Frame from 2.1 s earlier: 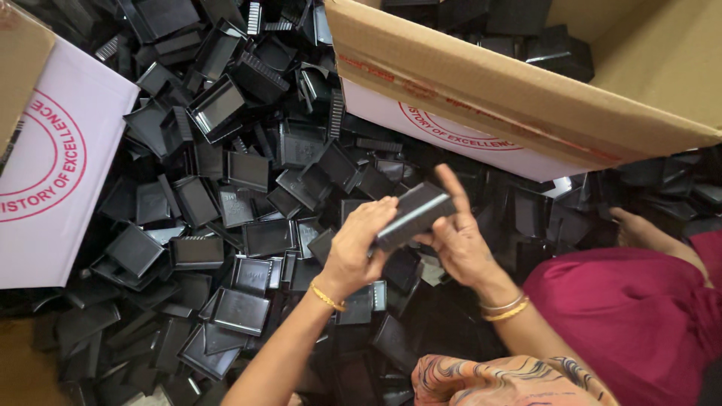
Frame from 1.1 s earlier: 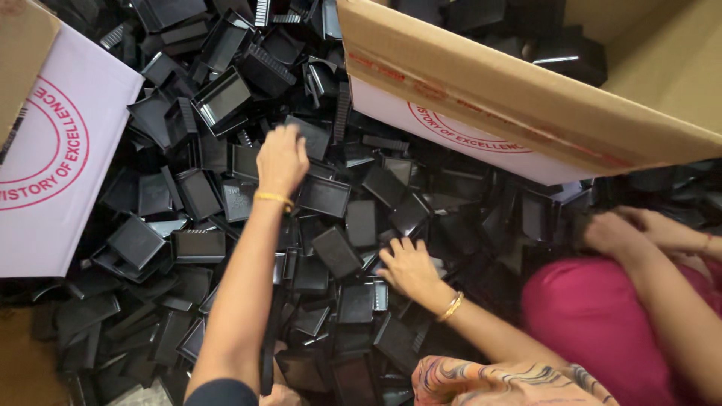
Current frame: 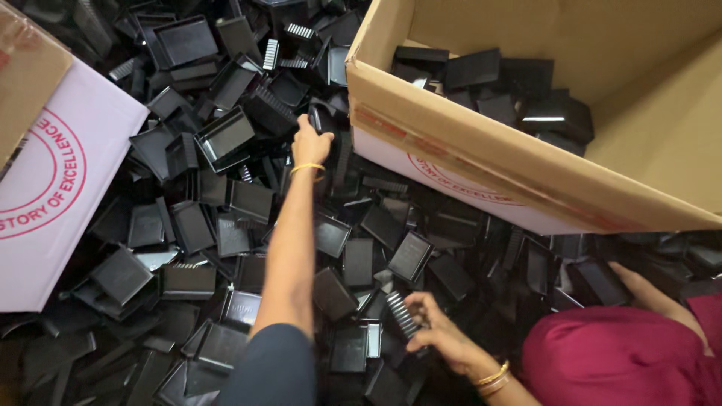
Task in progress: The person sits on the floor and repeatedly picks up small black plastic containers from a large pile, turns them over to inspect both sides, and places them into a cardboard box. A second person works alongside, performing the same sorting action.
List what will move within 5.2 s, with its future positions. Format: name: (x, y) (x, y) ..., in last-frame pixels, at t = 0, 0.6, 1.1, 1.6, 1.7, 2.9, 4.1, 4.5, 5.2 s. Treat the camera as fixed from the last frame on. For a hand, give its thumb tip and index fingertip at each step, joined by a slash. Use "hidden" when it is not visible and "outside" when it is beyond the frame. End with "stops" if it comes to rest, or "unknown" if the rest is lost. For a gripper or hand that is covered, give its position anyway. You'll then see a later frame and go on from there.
black ribbed plastic container: (404, 319) (420, 309) (415, 293) (422, 293) (418, 293) hidden hidden hidden hidden
black plastic container half: (319, 118) (381, 311) (406, 296) (414, 299) (413, 296) hidden hidden hidden hidden
black ribbed plastic container: hidden hidden hidden hidden hidden (348, 268) (388, 300) (397, 302) (501, 179)
left hand: (331, 130)/(303, 110) (365, 297)/(377, 280) (419, 319)/(407, 264) (424, 334)/(417, 282) (424, 334)/(417, 285) (289, 246)/(291, 236) (406, 334)/(380, 291) (415, 347)/(395, 295) (343, 286)/(324, 249)
right hand: (412, 345)/(406, 302) (451, 281)/(415, 260) (451, 296)/(430, 263) (433, 317)/(428, 267) (449, 304)/(447, 252) (357, 293)/(361, 280) (407, 324)/(398, 276) (411, 333)/(408, 274) (505, 235)/(518, 214)

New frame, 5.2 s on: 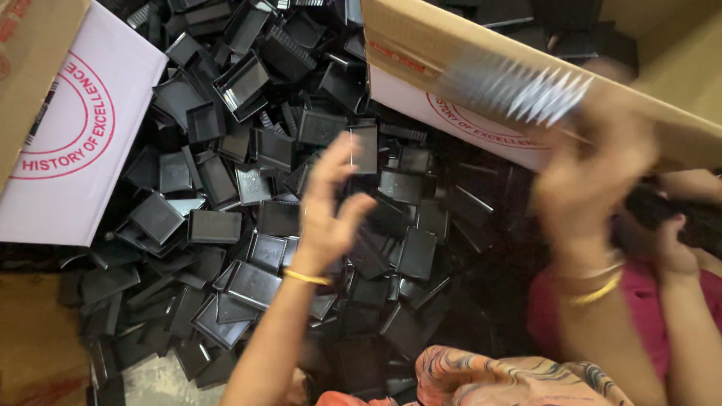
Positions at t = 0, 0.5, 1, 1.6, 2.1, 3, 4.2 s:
small black plastic container: hidden hidden (459, 202) (444, 213) (428, 229) hidden hidden
left hand: (361, 202)/(343, 164) (294, 214)/(287, 218) (321, 211)/(314, 205) (378, 216)/(355, 189) (413, 255)/(420, 213) (340, 166)/(342, 157) (428, 163)/(437, 137)
right hand: (520, 148)/(535, 124) (393, 264)/(411, 239) (450, 219)/(466, 195) (441, 237)/(468, 177) (443, 248)/(459, 178) (464, 147)/(495, 128) (449, 220)/(466, 204)

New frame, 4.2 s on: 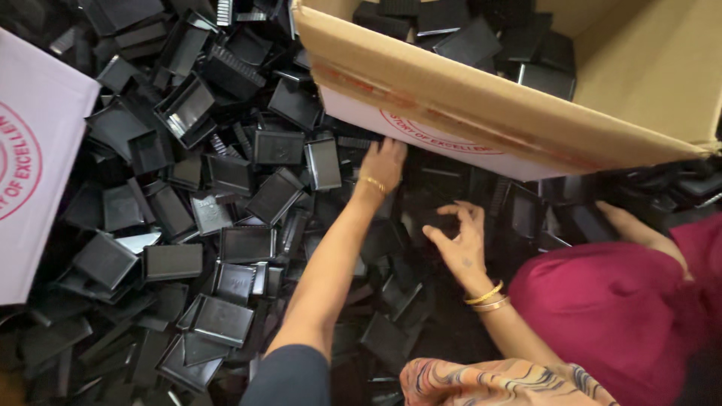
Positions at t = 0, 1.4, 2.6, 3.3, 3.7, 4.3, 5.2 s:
black ribbed plastic container: (438, 220) (448, 192) (403, 232) (408, 229) hidden hidden hidden
black ribbed plastic container: hidden hidden hidden hidden hidden (395, 265) (458, 216)
left hand: (399, 170)/(405, 143) (353, 210)/(334, 190) (406, 271)/(399, 219) (375, 239)/(370, 208) (333, 200)/(335, 194) (367, 188)/(377, 173) (396, 207)/(380, 174)
right hand: (425, 230)/(441, 211) (451, 196)/(471, 168) (425, 258)/(432, 190) (439, 230)/(441, 210) (394, 215)/(369, 187) (396, 287)/(388, 245) (444, 235)/(459, 188)

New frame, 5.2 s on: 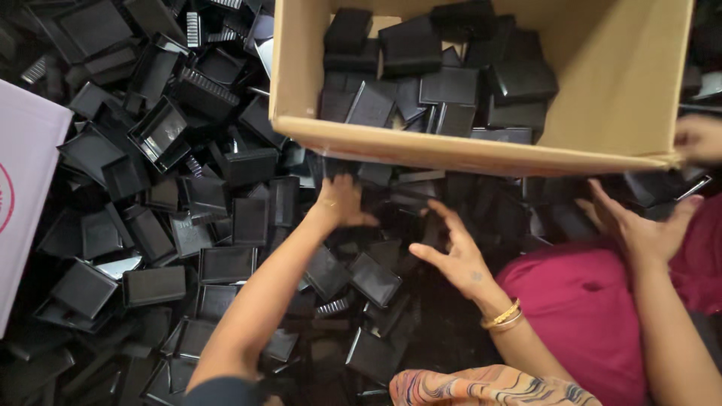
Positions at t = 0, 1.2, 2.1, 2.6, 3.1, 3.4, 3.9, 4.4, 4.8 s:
black ribbed plastic container: (426, 231) (380, 262) (371, 282) (367, 307) (374, 339) (370, 327) (392, 279) (383, 297) (376, 307)
left hand: (373, 222)/(356, 189) (392, 303)/(380, 239) (373, 321)/(380, 251) (380, 361)/(369, 286) (387, 397)/(384, 315) (376, 394)/(376, 303) (371, 325)/(350, 290) (386, 331)/(338, 323) (382, 326)/(334, 324)
right hand: (412, 251)/(426, 203) (399, 288)/(397, 225) (387, 305)/(378, 247) (388, 348)/(395, 262) (406, 378)/(390, 289) (397, 363)/(388, 281) (437, 252)/(411, 224) (403, 298)/(404, 268) (392, 316)/(401, 271)

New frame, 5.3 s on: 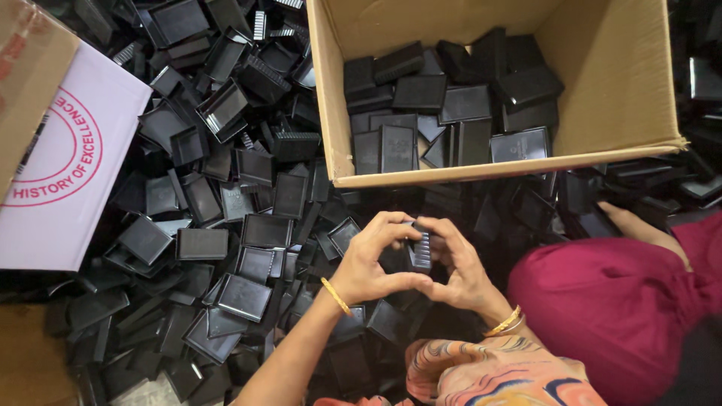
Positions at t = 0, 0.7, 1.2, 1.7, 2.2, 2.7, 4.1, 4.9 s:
open cardboard box: (492, 79) (492, 79) (492, 79) (492, 79) (497, 53) (489, 56) stops
black ribbed plastic container: (408, 249) (411, 249) (450, 216) (499, 81) hidden hidden hidden hidden
small black plastic container: hidden hidden hidden hidden hidden (443, 184) (408, 205) (409, 87)
left hand: (422, 282)/(415, 233) (434, 290)/(400, 234) (425, 258)/(413, 218) (400, 205)/(375, 157) (377, 92)/(374, 55) (372, 159)/(368, 142) (413, 235)/(404, 190) (371, 130)/(372, 93)
right hand: (417, 284)/(422, 225) (424, 289)/(422, 216) (475, 222)/(455, 192) (486, 138)/(586, 92) (478, 102)/(492, 74) (437, 199)/(451, 188) (422, 216)/(429, 171) (432, 216)/(451, 185)

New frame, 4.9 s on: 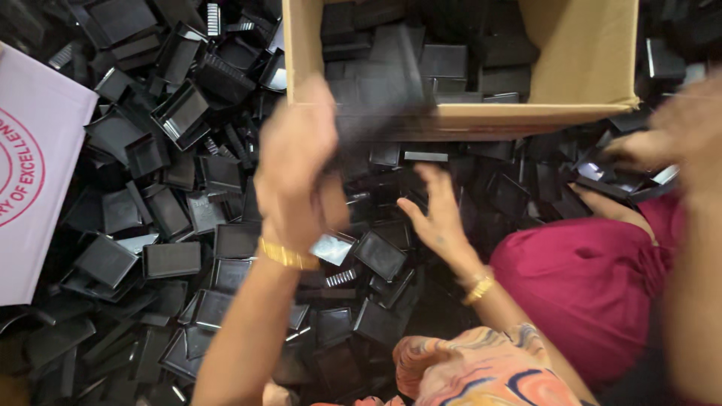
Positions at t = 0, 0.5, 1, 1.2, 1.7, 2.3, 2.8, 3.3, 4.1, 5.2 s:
small black plastic container: hidden (404, 228) (430, 227) (438, 216) (457, 199) (505, 188) (477, 196) (471, 200) (457, 206) (397, 221)
black plastic container half: hidden hidden hidden hidden hidden hidden hidden hidden (401, 169) (383, 224)
left hand: (344, 137)/(343, 99) (402, 180)/(409, 162) (386, 189)/(383, 182) (361, 216)/(358, 204) (351, 213)/(340, 187) (390, 248)/(388, 207) (391, 198)/(389, 181) (367, 203)/(364, 196) (397, 187)/(394, 150) (388, 255)/(386, 211)
right hand: (412, 213)/(429, 181) (625, 177)/(574, 160) (474, 223)/(482, 185) (436, 240)/(455, 195) (440, 217)/(460, 179) (492, 199)/(522, 170) (471, 206)/(497, 176) (459, 211)/(479, 181) (438, 218)/(451, 193) (407, 249)/(410, 193)

